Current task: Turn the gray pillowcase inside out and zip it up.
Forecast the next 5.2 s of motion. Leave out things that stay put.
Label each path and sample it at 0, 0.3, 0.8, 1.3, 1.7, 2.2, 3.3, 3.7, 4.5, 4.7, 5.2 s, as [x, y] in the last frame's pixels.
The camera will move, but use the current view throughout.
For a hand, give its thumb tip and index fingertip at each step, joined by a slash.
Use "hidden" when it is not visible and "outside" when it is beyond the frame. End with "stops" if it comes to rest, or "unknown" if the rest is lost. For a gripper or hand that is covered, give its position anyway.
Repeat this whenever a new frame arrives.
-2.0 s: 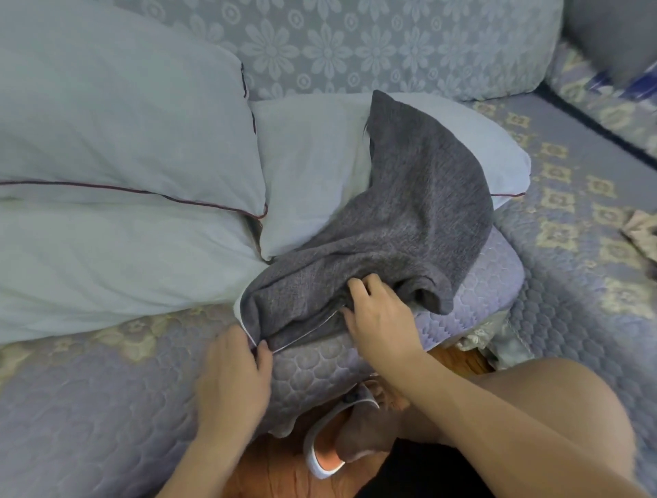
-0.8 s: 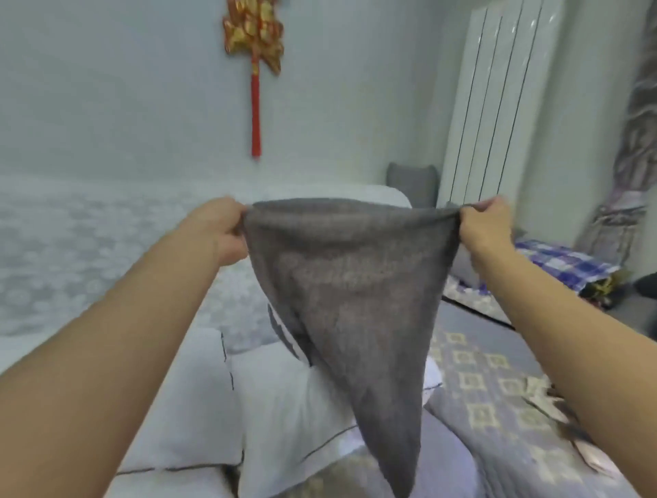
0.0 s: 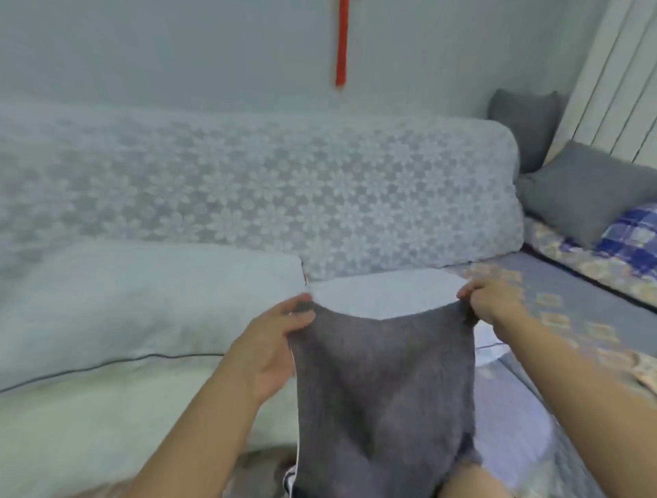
gray zippered pillowcase: [385, 400] [365, 387] [376, 420] [380, 420] [412, 377] [320, 450] [282, 448] [280, 449] [342, 435] [333, 444] [319, 456]
left hand: [316, 320]/[320, 300] [274, 298]/[268, 314] [402, 319]/[374, 322] [363, 358]/[359, 362] [285, 408]/[288, 406] [179, 438]/[183, 411] [376, 390]/[371, 367] [363, 376]/[369, 390] [322, 427]/[321, 441] [301, 431]/[298, 444] [264, 400]/[266, 410]
right hand: [481, 300]/[459, 300] [462, 273]/[452, 273] [408, 297]/[395, 303] [429, 305]/[418, 304] [540, 241]/[533, 238] [417, 388]/[425, 371] [412, 353]/[398, 353] [409, 349]/[396, 349] [426, 338]/[415, 336] [432, 338]/[420, 337] [421, 363]/[428, 336]

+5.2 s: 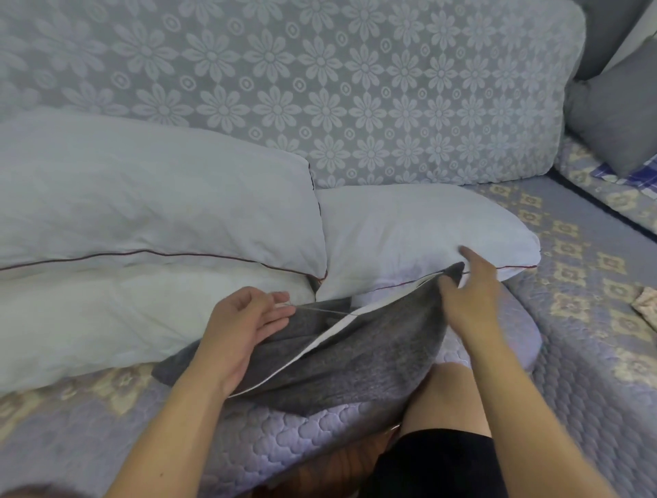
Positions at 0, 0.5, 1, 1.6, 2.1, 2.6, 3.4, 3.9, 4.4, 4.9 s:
gray zippered pillowcase: [328, 354] [330, 365] [328, 358] [315, 359] [325, 366] [328, 366] [308, 372] [297, 368] [300, 361] [295, 350]
left hand: [273, 299]/[276, 309] [362, 319]/[372, 302] [320, 325]/[319, 328] [319, 311]/[330, 322] [337, 315]/[346, 326] [325, 337]/[309, 355] [263, 337]/[265, 346] [248, 326]/[247, 288] [219, 355]/[222, 353] [224, 327]/[237, 336]
right hand: [443, 277]/[455, 249] [395, 261]/[384, 263] [360, 300]/[358, 315] [340, 293]/[338, 310] [349, 284]/[340, 304] [351, 284]/[357, 298] [311, 352]/[314, 356] [299, 346]/[297, 354] [303, 300]/[302, 314] [298, 391]/[303, 401]

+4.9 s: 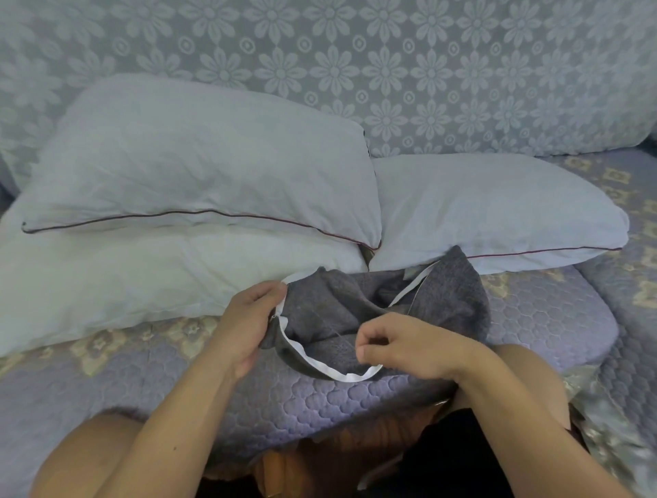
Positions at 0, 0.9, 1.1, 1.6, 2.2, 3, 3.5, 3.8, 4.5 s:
gray zippered pillowcase: [354, 313] [354, 328] [352, 333] [355, 319] [362, 262] [340, 345] [346, 340] [338, 335] [338, 317]
left hand: [286, 286]/[299, 295] [267, 285]/[272, 309] [263, 284]/[268, 305] [261, 285]/[276, 296] [281, 201]/[280, 212] [284, 258]/[293, 242] [289, 264]/[308, 244] [297, 253]/[315, 235] [196, 293]/[191, 276]
right hand: [358, 352]/[362, 362] [354, 303]/[351, 310] [360, 322]/[326, 315] [376, 303]/[358, 295] [430, 233]/[437, 174] [291, 252]/[291, 237] [304, 261]/[311, 252] [319, 234]/[321, 247] [451, 229]/[453, 237]

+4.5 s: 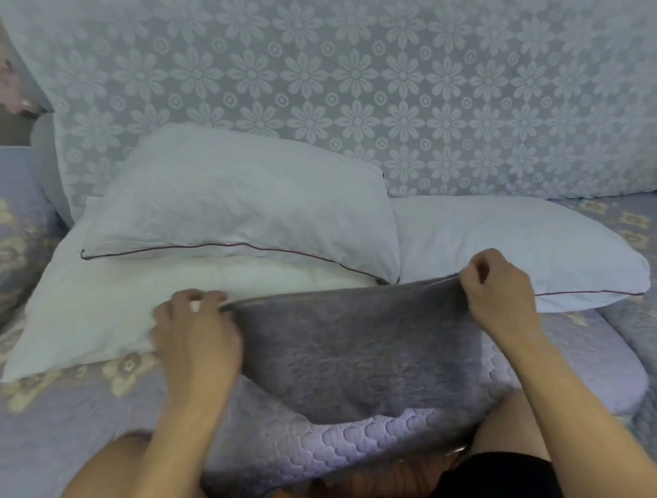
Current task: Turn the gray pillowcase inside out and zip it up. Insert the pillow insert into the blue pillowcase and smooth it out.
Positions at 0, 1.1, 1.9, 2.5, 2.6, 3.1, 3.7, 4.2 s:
gray zippered pillowcase: [359, 349] [398, 337] outside outside outside hidden hidden hidden
white pillow with red piping: [246, 200] [246, 200] [246, 200] [246, 200] [246, 200] [246, 200] [310, 126] [532, 170]
left hand: [229, 319]/[225, 303] [318, 344]/[309, 356] outside [643, 326]/[638, 305] [553, 314]/[548, 295] [187, 306]/[170, 275] [199, 147]/[179, 129] [443, 242]/[431, 230]
right hand: [469, 268]/[470, 276] [506, 248]/[497, 246] outside outside [613, 328]/[590, 323] [337, 256]/[346, 215] [454, 110]/[445, 104] [495, 232]/[493, 201]

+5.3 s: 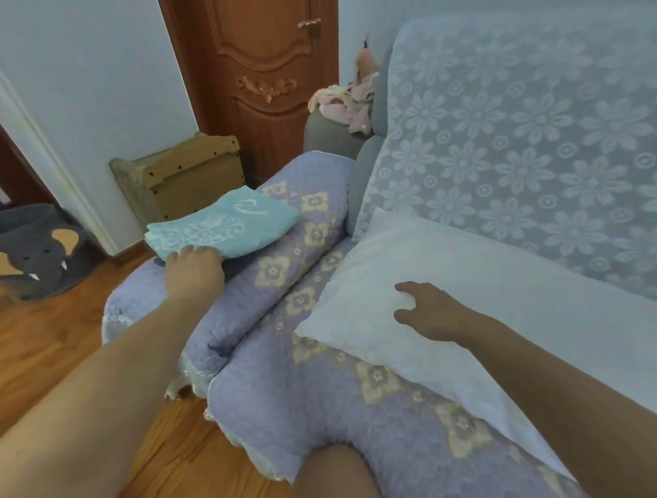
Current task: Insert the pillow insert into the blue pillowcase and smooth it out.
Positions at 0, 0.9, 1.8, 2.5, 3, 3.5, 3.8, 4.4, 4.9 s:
light blue printed pillowcase: [224, 224] outside outside outside outside outside outside outside outside
left hand: [209, 264]/[209, 260] outside outside outside outside outside unknown
right hand: [395, 311]/[396, 283] outside outside outside unknown

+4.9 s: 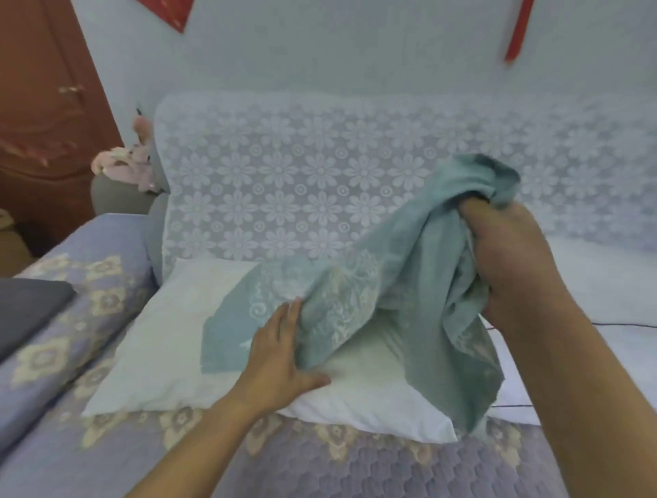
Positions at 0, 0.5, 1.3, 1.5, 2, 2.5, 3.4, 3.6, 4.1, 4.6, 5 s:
light blue printed pillowcase: [380, 282] [406, 247] [268, 293] [279, 334] [273, 355] [310, 353] [382, 283] [324, 267] [215, 147] [299, 383] [299, 387]
left hand: [327, 372]/[293, 299] [191, 227]/[191, 224] [36, 100]/[3, 94] [113, 217]/[98, 219] [207, 336]/[203, 331] [299, 433]/[321, 400] [252, 132]/[266, 138] [149, 146]/[147, 150] outside outside/[230, 442] outside/[316, 440]
right hand: [451, 192]/[435, 202] [577, 86]/[561, 90] [466, 168]/[449, 168] [431, 237]/[440, 241] [273, 339]/[268, 326] [335, 406]/[318, 390] [465, 107]/[434, 103] [467, 163]/[460, 164] [420, 80]/[401, 57] [449, 449]/[429, 404] [411, 412]/[413, 414]

